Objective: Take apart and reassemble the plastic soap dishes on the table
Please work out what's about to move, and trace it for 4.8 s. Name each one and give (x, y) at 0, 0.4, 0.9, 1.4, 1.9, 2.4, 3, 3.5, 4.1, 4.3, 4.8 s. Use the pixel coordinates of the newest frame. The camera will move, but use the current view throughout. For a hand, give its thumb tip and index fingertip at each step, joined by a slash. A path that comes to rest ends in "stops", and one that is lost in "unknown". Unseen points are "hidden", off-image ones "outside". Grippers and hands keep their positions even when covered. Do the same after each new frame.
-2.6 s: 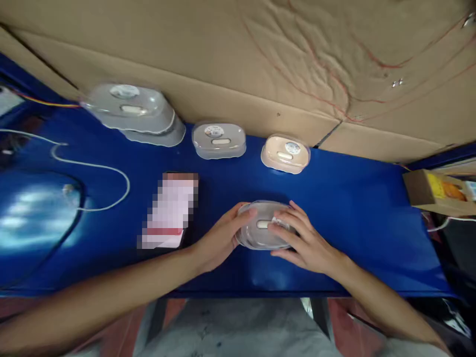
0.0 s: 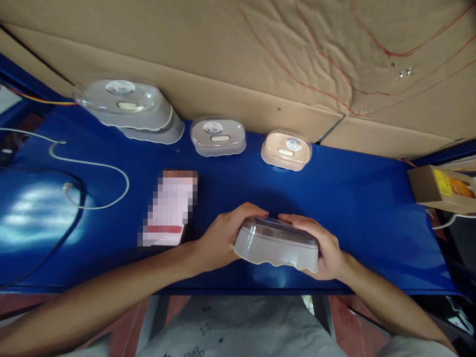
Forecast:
clear soap dish lid with sticker: (278, 231) (276, 217) (296, 193) (324, 168) (328, 164) stops
gray slotted soap dish body: (277, 249) (276, 231) (294, 202) (323, 173) (326, 169) stops
clear soap dish lid with sticker: (218, 134) (218, 134) (218, 134) (218, 134) (225, 133) (277, 228) (295, 194) (289, 192) (292, 180) stops
gray slotted soap dish body: (219, 141) (219, 141) (219, 141) (219, 141) (224, 141) (271, 232) (276, 233) (269, 246) (272, 227) (275, 228) (295, 217)
cream soap dish base tray: hidden hidden hidden hidden hidden hidden (273, 229) (266, 242) (269, 226) (271, 227) (265, 240)
left hand: (265, 256)/(266, 218) (258, 237)/(269, 213) (260, 235)/(271, 214) (258, 225)/(269, 209) (227, 154)/(224, 123) (263, 244)/(276, 210) (267, 264)/(276, 209) (247, 264)/(274, 221) (269, 256)/(264, 198) (267, 257)/(264, 200) (251, 252)/(270, 208)
right hand: (290, 264)/(292, 223) (298, 226)/(294, 209) (310, 212)/(290, 195) (326, 190)/(318, 168) (320, 187)/(314, 166) (275, 249)/(274, 207) (297, 213)/(296, 188) (289, 210)/(290, 186) (275, 257)/(265, 223) (278, 255)/(267, 223) (296, 235)/(287, 211)

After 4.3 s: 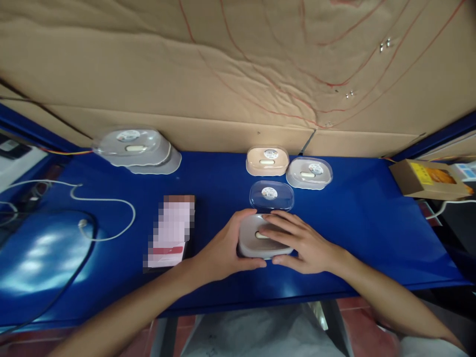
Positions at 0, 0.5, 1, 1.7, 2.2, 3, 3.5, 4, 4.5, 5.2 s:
gray slotted soap dish body: (266, 236) (281, 223) (265, 222) (268, 224) (269, 222) (267, 235) (264, 235) (263, 235) (266, 237) (266, 238)
cream soap dish base tray: (264, 236) (261, 250) (266, 286) (262, 273) (266, 252) (267, 250) (263, 238) (263, 235) (267, 238) (268, 238)
left hand: (263, 265)/(254, 212) (250, 264)/(261, 218) (243, 307)/(271, 271) (254, 241)/(257, 226) (254, 242)/(254, 228) (253, 255)/(257, 240) (247, 257)/(260, 227) (249, 253)/(260, 223) (253, 261)/(266, 228) (253, 257)/(267, 233)
right hand: (273, 263)/(260, 233) (287, 241)/(276, 219) (270, 246)/(261, 220) (269, 308)/(265, 284) (273, 276)/(271, 266) (270, 277)/(253, 265) (267, 267)/(252, 264) (270, 263)/(258, 240) (282, 213)/(277, 191) (289, 209)/(283, 189)

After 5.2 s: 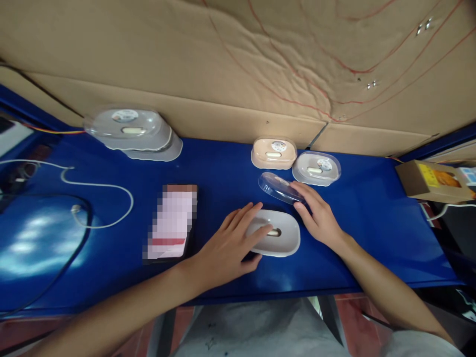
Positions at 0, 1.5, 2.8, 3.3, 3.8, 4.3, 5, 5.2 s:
clear soap dish lid with sticker: (281, 188) (268, 220) (264, 209) (261, 207) (267, 218) (273, 226) (275, 229) (277, 229)
gray slotted soap dish body: (272, 233) (268, 226) (264, 215) (262, 213) (267, 234) (272, 244) (274, 247) (276, 247)
left hand: (256, 251)/(272, 228) (255, 243)/(263, 206) (254, 229)/(257, 198) (251, 227)/(262, 202) (251, 232)/(255, 210) (253, 242)/(261, 214) (259, 249)/(268, 218) (263, 251)/(271, 219)
right hand: (296, 204)/(291, 184) (278, 247)/(273, 225) (277, 235)/(273, 210) (277, 230)/(271, 207) (285, 257)/(278, 205) (285, 259)/(289, 218) (285, 259)/(282, 217) (299, 286)/(285, 213)

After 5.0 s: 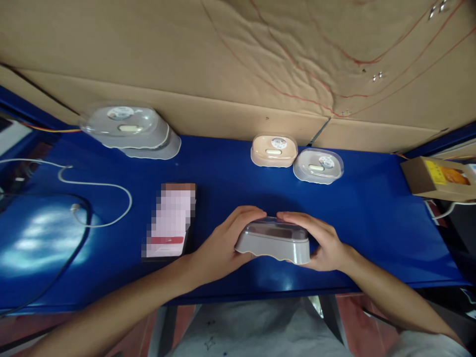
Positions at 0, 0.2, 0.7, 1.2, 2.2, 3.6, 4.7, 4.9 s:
clear soap dish lid with sticker: (319, 163) (319, 163) (319, 163) (319, 163) (319, 163) (319, 163) (285, 212) (285, 221)
gray slotted soap dish body: (318, 169) (318, 169) (318, 169) (318, 169) (318, 169) (318, 169) (284, 219) (284, 233)
clear soap dish lid with sticker: (274, 229) (276, 229) (265, 204) (271, 212) (269, 209) (225, 163) stops
gray slotted soap dish body: (273, 247) (275, 247) (265, 214) (273, 229) (273, 223) (225, 169) stops
left hand: (259, 249)/(267, 217) (262, 251)/(270, 219) (253, 227)/(250, 201) (256, 240)/(259, 210) (257, 239)/(260, 207) (261, 239)/(256, 234) (264, 248)/(263, 204) (262, 253)/(266, 209)
right hand: (285, 259)/(282, 217) (299, 287)/(285, 212) (276, 238)/(285, 195) (286, 226)/(294, 192) (285, 226)/(294, 198) (272, 239)/(263, 214) (287, 241)/(283, 210) (290, 251)/(284, 211)

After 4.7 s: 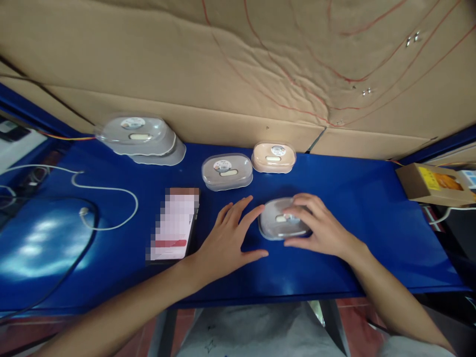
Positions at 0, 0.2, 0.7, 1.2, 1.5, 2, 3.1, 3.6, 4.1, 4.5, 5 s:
clear soap dish lid with sticker: (285, 215) (284, 222) (293, 190) (293, 186) stops
gray slotted soap dish body: (284, 222) (284, 235) (284, 235) (275, 230) (278, 231) (288, 218) (284, 214) (284, 214) (282, 244) (281, 246) (279, 240)
cream soap dish base tray: hidden hidden (283, 235) (276, 233) (277, 235) (275, 241) (279, 270) (280, 255) (281, 249) (280, 252) (278, 243)
left hand: (265, 251)/(263, 208) (263, 256)/(266, 213) (263, 258)/(269, 234) (262, 252)/(266, 221) (263, 251)/(266, 220) (254, 253)/(264, 216) (269, 310)/(279, 262) (267, 274)/(264, 253) (265, 268)/(277, 253) (266, 268)/(275, 246) (263, 261)/(269, 240)
right hand: (287, 244)/(283, 214) (290, 253)/(284, 214) (294, 205)/(292, 187) (278, 262)/(266, 226) (277, 257)/(269, 229) (288, 235)/(282, 212) (283, 246)/(278, 233) (285, 235)/(279, 224) (280, 270)/(284, 269) (277, 270)/(274, 267) (276, 259)/(268, 255)

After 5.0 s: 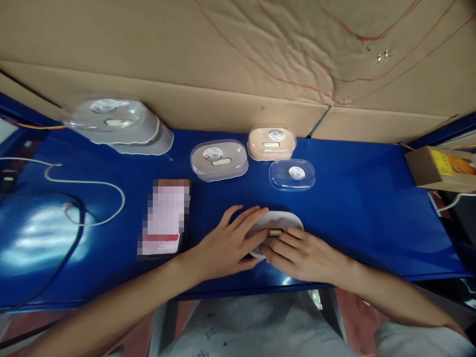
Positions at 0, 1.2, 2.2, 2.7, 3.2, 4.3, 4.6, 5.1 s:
clear soap dish lid with sticker: (292, 175) (274, 194) (265, 215) (263, 215) (261, 215) (263, 215) (266, 213) (298, 174)
gray slotted soap dish body: (275, 233) (270, 219) (267, 219) (265, 219) (264, 219) (265, 220) (267, 217) (293, 179)
cream soap dish base tray: (275, 235) (269, 218) hidden hidden hidden hidden hidden hidden
left hand: (260, 253)/(266, 233) (254, 235)/(256, 202) (255, 236)/(263, 204) (256, 237)/(264, 204) (254, 237)/(261, 205) (259, 240)/(260, 205) (259, 238)/(259, 203) (236, 195)/(237, 173)
right hand: (273, 252)/(264, 248) (295, 207)/(286, 189) (273, 246)/(270, 221) (273, 242)/(266, 221) (271, 243)/(262, 220) (273, 239)/(265, 208) (275, 237)/(267, 206) (285, 217)/(277, 203)

